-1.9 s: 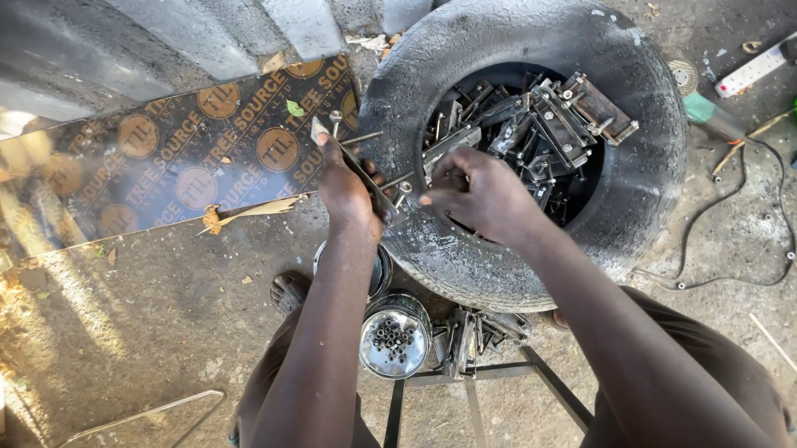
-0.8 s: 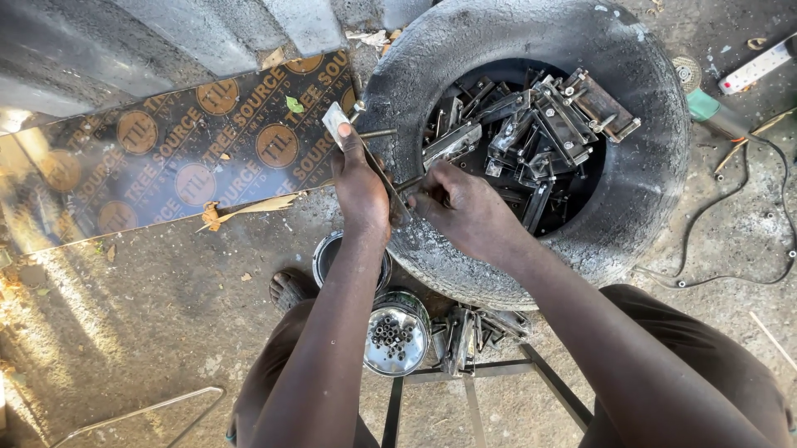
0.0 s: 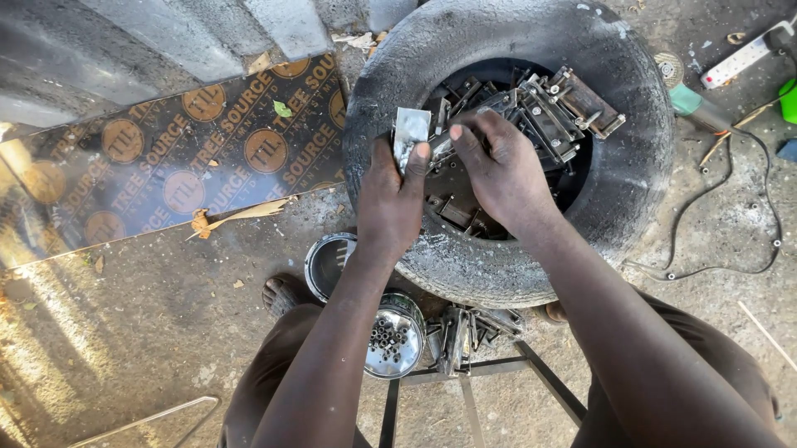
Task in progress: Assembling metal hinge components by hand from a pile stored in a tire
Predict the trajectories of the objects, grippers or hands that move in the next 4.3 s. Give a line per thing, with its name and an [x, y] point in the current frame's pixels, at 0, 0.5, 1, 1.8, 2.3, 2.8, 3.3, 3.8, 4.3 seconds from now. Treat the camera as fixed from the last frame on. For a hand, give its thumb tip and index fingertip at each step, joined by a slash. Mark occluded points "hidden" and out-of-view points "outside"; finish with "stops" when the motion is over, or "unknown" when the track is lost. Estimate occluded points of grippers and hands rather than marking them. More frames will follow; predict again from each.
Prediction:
metal hinge with bolts: [410, 149] [423, 151] [425, 150] [424, 151] [425, 151] [452, 194] [459, 217] [451, 276] [443, 338]
left hand: [424, 141]/[401, 138] [439, 155]/[412, 139] [437, 152]/[408, 135] [439, 149]/[412, 130] [440, 150]/[411, 132] [466, 211]/[446, 191] [474, 225]/[462, 214] [416, 202]/[401, 191] [406, 204]/[396, 190]
right hand: [455, 127]/[448, 127] [450, 140]/[458, 122] [463, 133]/[457, 155] [456, 127]/[451, 140] [452, 137]/[459, 137] [483, 132]/[488, 132] [478, 170]/[482, 178] [409, 331]/[402, 328] [420, 260]/[414, 261]

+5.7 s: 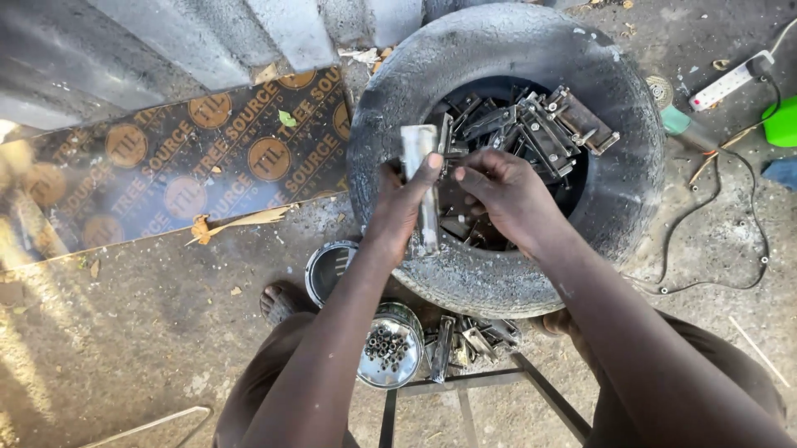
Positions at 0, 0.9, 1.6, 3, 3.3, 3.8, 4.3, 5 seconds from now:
silver metal hinge with bolts: [422, 187] [380, 169] [392, 167] [385, 158] [391, 159] stops
left hand: [438, 163]/[403, 169] [417, 142]/[365, 141] [423, 143]/[378, 146] [416, 130]/[379, 133] [424, 132]/[381, 132] [424, 135]/[384, 133] [423, 133]/[384, 135] [424, 139]/[383, 133]
right hand: [458, 173]/[456, 171] [449, 214]/[429, 189] [439, 179]/[445, 201] [434, 190]/[434, 197] [427, 208]/[435, 189] [433, 180]/[441, 204] [441, 177]/[441, 206] [442, 184]/[443, 210]

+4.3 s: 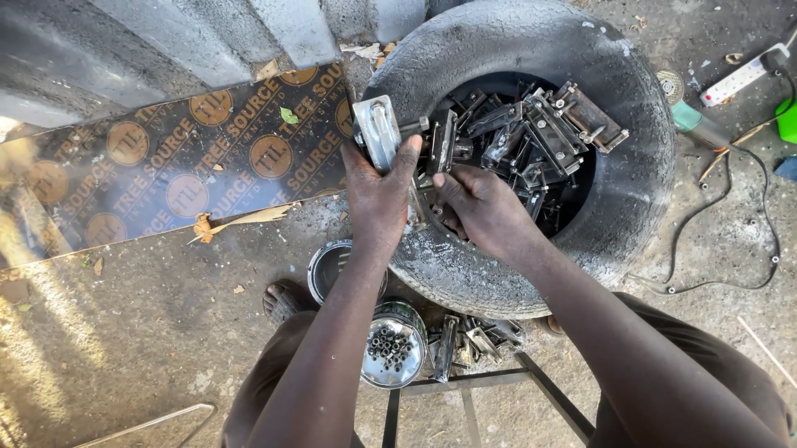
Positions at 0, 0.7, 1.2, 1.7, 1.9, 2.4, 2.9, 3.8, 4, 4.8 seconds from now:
left hand: [422, 131]/[383, 133] [423, 137]/[381, 131] [427, 135]/[387, 131] [424, 125]/[383, 121] [426, 129]/[381, 126] [423, 124]/[382, 118] [421, 123]/[375, 115] [426, 121]/[370, 115] [426, 124]/[370, 116] [375, 128]/[386, 144]
right hand: [441, 176]/[441, 205] [442, 183]/[443, 210] [436, 194]/[445, 202] [441, 192]/[436, 177] [442, 183]/[446, 193] [440, 193]/[440, 185] [441, 195]/[441, 182] [445, 181]/[443, 190] [448, 193]/[438, 175] [429, 182]/[424, 217]

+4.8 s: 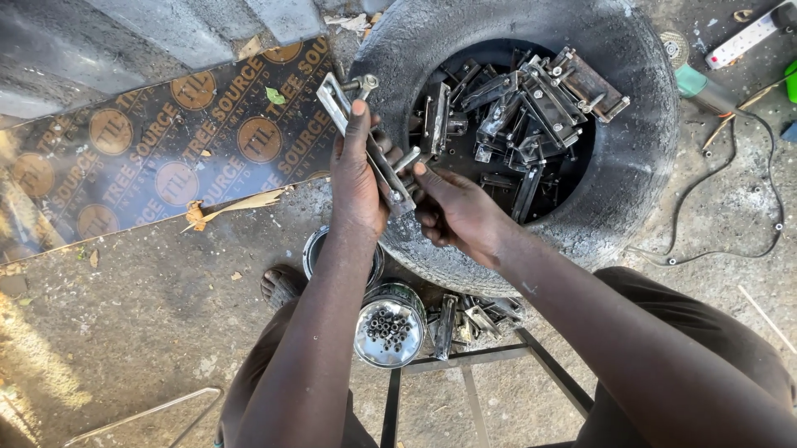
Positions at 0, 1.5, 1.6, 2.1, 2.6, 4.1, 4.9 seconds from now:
silver metal hinge with bolts: [369, 143] [372, 141] [375, 142] [377, 143] [378, 143] [415, 147] [422, 148]
left hand: [361, 107]/[375, 124] [358, 105]/[384, 116] [363, 108]/[387, 119] [371, 109]/[391, 118] [374, 111]/[390, 121] [443, 142]/[406, 133] [450, 146]/[411, 132]
right hand: [421, 164]/[417, 200] [428, 185]/[421, 180] [428, 169]/[420, 179] [431, 178]/[421, 182] [430, 174]/[418, 183] [458, 126]/[453, 132] [457, 131]/[459, 141]

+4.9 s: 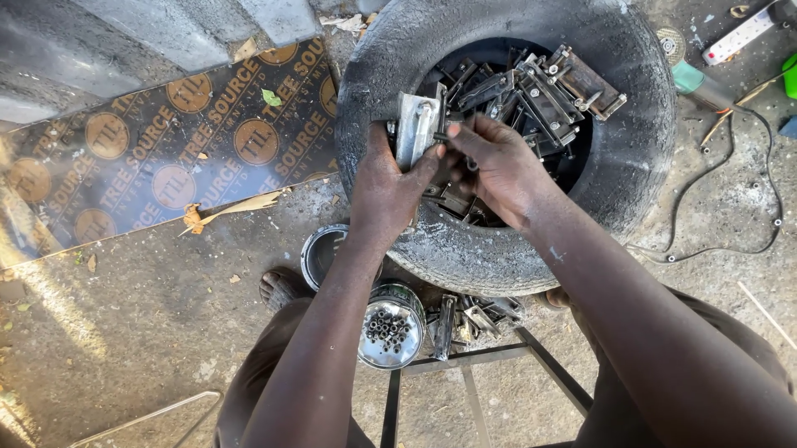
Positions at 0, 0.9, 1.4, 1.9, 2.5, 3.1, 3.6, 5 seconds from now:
silver metal hinge with bolts: [415, 149] [406, 151] [435, 173] [497, 338] [508, 335] [518, 331] stops
rusty metal hinge with bolts: [588, 83] [588, 83] [588, 83] [588, 83] [588, 83] [588, 83] [588, 83] [413, 157]
left hand: [442, 146]/[404, 132] [435, 139]/[399, 133] [425, 135]/[420, 160] [450, 206]/[425, 201] [428, 189]/[412, 186] [435, 188]/[416, 184] [442, 187]/[424, 182] [433, 136]/[420, 142]
right hand: [450, 132]/[452, 142] [455, 128]/[457, 126] [430, 192]/[442, 196] [504, 350]/[505, 340] [421, 311]/[424, 309] [397, 343]/[383, 322] [528, 150]/[538, 136] [439, 190]/[441, 178]

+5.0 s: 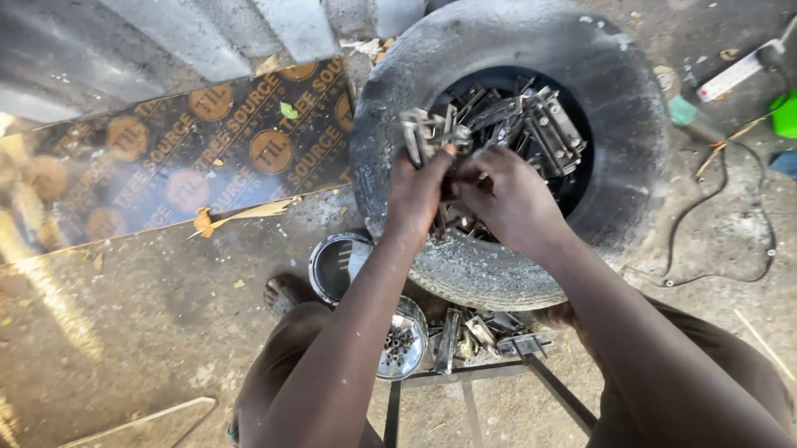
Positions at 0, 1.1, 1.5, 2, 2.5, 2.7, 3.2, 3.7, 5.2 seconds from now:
rusty metal hinge with bolts: [426, 168] [390, 151] [383, 151] [380, 149] [387, 150] stops
left hand: [454, 143]/[440, 150] [416, 131]/[382, 127] [416, 126]/[382, 126] [411, 120]/[379, 121] [414, 128]/[379, 124] [415, 129]/[381, 125] [416, 128]/[380, 123] [397, 125]/[388, 129] [406, 137]/[400, 124]
right hand: [457, 193]/[459, 182] [450, 176]/[456, 171] [448, 174]/[450, 181] [442, 181]/[436, 159] [446, 169]/[451, 180] [439, 185]/[440, 167] [448, 180]/[448, 170] [436, 178]/[430, 195] [438, 181]/[425, 197]

